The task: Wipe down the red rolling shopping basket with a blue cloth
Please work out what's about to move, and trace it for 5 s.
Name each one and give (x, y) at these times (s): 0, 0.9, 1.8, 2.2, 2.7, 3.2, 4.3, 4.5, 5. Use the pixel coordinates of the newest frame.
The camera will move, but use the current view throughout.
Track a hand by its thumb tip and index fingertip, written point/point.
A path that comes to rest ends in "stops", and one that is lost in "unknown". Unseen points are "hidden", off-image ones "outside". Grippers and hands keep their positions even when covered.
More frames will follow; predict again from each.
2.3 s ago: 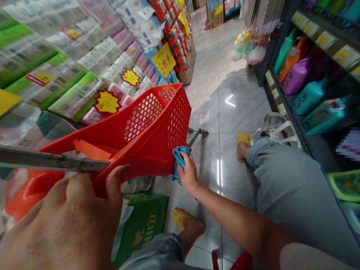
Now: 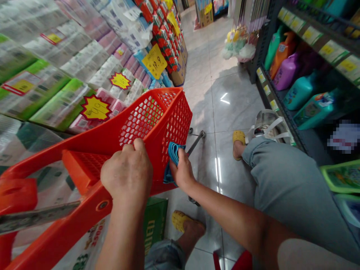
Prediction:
red rolling shopping basket: (138, 146) (137, 152) (132, 159) (131, 158) (130, 162) (124, 166) (122, 170) (125, 165) (122, 172)
blue cloth: (173, 159) (177, 173) (176, 154) (182, 155) (183, 163) (164, 152) (189, 162) (201, 147) (191, 111)
left hand: (136, 152)/(139, 154) (129, 163)/(132, 166) (150, 159)/(143, 159) (152, 155)/(148, 161) (148, 159)/(148, 165) (145, 168)/(149, 172) (153, 172)/(145, 178) (158, 165)/(148, 170) (180, 138)/(178, 144)
right hand: (175, 162)/(175, 152) (178, 170)/(179, 161) (177, 158)/(177, 148) (182, 161)/(183, 149) (186, 155)/(188, 148) (170, 155)/(162, 144) (193, 152)/(196, 144) (199, 138)/(201, 137) (196, 109)/(192, 101)

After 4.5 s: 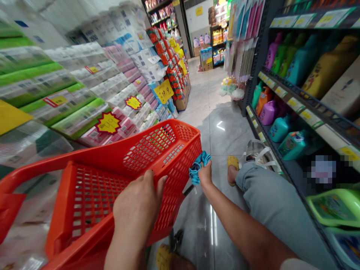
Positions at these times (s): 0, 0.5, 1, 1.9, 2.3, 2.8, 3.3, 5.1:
red rolling shopping basket: (134, 174) (129, 180) (132, 193) (133, 170) (142, 163) (140, 167) (147, 165) (142, 177)
blue cloth: (199, 167) (194, 134) (215, 154) (204, 172) (211, 159) (208, 181) (203, 219) (222, 189)
left hand: (162, 177)/(151, 181) (183, 155)/(181, 160) (187, 183)/(185, 186) (198, 207)/(198, 199) (195, 206)/(193, 199) (194, 209)/(192, 209) (195, 207)/(193, 207) (213, 189)/(208, 191)
right hand: (198, 158)/(199, 157) (198, 133)/(195, 126) (215, 156)/(210, 150) (208, 178)/(201, 168) (210, 168)/(209, 156) (208, 182)/(210, 171) (203, 211)/(203, 203) (219, 186)/(217, 182)

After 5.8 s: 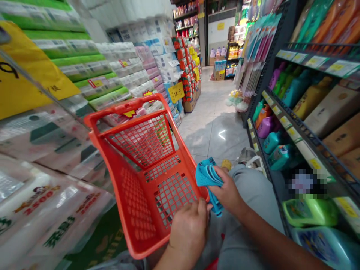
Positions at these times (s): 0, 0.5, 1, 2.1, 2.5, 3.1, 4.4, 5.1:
red rolling shopping basket: (153, 171) (161, 159) (167, 151) (173, 150) (176, 147) (176, 141) (176, 142) (174, 145)
blue cloth: (209, 180) (192, 196) (188, 179) (192, 166) (186, 191) (183, 198) (196, 166) (201, 175)
left hand: (207, 207)/(205, 204) (190, 212)/(187, 217) (175, 212)/(177, 210) (169, 198)/(169, 199) (169, 194)/(167, 193) (167, 187)/(165, 194) (175, 165)/(170, 164) (168, 169)/(163, 169)
right hand: (209, 186)/(206, 178) (196, 196)/(186, 187) (192, 185)/(185, 175) (192, 173)/(190, 163) (184, 195)/(185, 183) (185, 186)/(187, 179) (200, 163)/(202, 159) (205, 167)/(208, 163)

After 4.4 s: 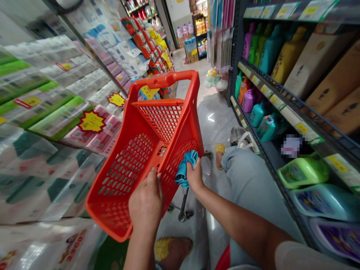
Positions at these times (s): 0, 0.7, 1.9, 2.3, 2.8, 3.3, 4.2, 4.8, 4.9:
red rolling shopping basket: (153, 150) (153, 154) (143, 161) (142, 166) (140, 170) (138, 172) (141, 164) (124, 175) (123, 175)
blue cloth: (186, 167) (194, 173) (195, 159) (196, 143) (190, 125) (203, 112) (199, 182) (199, 150) (215, 139)
left hand: (158, 177)/(154, 177) (150, 186)/(147, 185) (163, 166)/(159, 160) (160, 168)/(159, 162) (158, 170)/(159, 165) (157, 168)/(158, 164) (149, 172)/(148, 173) (165, 160)/(172, 155) (165, 160)/(171, 161)
right hand: (189, 162)/(191, 157) (196, 164)/(198, 158) (198, 163)/(198, 153) (201, 145)/(204, 132) (191, 134)/(186, 121) (208, 114)/(212, 100) (199, 166)/(200, 162) (202, 153)/(203, 143) (217, 141)/(222, 128)

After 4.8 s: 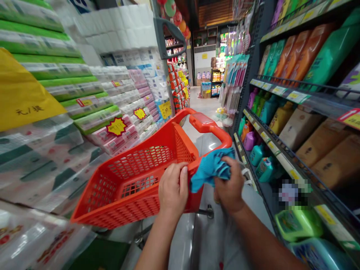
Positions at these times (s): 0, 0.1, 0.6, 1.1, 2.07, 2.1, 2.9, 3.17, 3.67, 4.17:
red rolling shopping basket: (153, 173) (152, 172) (155, 177) (162, 173) (153, 176) (153, 177) (152, 174) (151, 174) (157, 170) (169, 161)
blue cloth: (212, 167) (226, 162) (248, 167) (243, 202) (216, 155) (215, 158) (221, 154) (218, 160) (230, 150) (190, 179)
left hand: (186, 168)/(189, 167) (186, 168)/(188, 171) (186, 177)/(185, 194) (193, 207)/(203, 204) (145, 222)/(155, 225) (145, 221)/(154, 225) (105, 220)/(121, 220) (115, 220)/(126, 220) (126, 208)/(136, 209) (151, 190)/(144, 182)
right hand: (214, 171)/(216, 162) (227, 164)/(232, 154) (246, 155)/(242, 143) (240, 181)/(227, 170) (208, 153)/(207, 153) (208, 152)/(207, 152) (221, 151)/(218, 146) (223, 155)/(220, 149) (228, 154)/(231, 147) (189, 179)/(199, 171)

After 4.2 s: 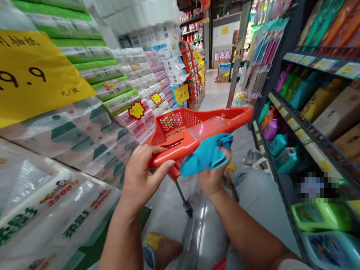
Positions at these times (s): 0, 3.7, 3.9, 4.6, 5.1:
red rolling shopping basket: (188, 137) (195, 132) (191, 134) (158, 148) (148, 166)
blue cloth: (207, 155) hidden (266, 117) (224, 152) (200, 152)
left hand: (172, 160)/(166, 153) (168, 152)/(165, 148) (155, 156)/(155, 153) (204, 167)/(205, 169) (126, 211)/(143, 218)

